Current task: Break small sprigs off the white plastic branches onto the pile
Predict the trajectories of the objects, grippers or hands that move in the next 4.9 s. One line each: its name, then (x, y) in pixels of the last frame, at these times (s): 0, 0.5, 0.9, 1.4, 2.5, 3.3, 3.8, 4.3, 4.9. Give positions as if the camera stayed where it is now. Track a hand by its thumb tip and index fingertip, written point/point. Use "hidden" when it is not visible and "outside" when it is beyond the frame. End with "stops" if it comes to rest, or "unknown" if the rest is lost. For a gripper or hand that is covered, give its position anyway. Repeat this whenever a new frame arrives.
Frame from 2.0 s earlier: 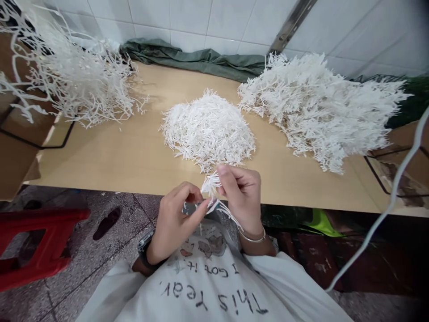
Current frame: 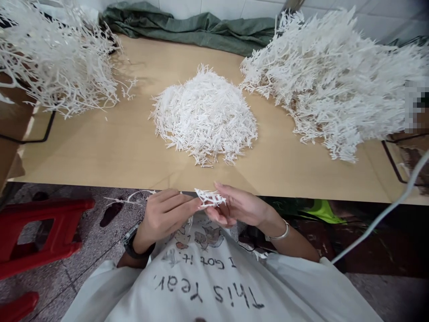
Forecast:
white plastic branch: (198, 201) (201, 212) (206, 217) (157, 216) (180, 190) (140, 212) (175, 201) (160, 219) (136, 248)
left hand: (194, 206)/(199, 204) (199, 218)/(188, 228) (209, 227)/(186, 231) (166, 220)/(157, 239) (183, 172)/(183, 192) (138, 196)/(133, 222) (183, 182)/(175, 205) unknown
right hand: (212, 181)/(216, 218) (210, 189)/(228, 206) (228, 183)/(243, 201) (241, 140)/(244, 159) (189, 174)/(192, 177) (304, 119)/(307, 145) (193, 182)/(199, 186) (295, 126)/(267, 151) (359, 102)/(314, 136)

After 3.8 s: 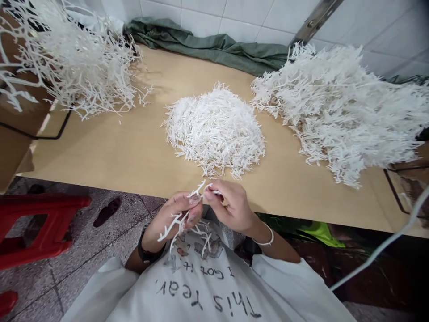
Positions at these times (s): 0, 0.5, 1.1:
white plastic branch: (186, 215) (172, 233) (149, 263)
right hand: (206, 198)/(211, 201) (318, 159)/(287, 178) (383, 146)/(334, 170)

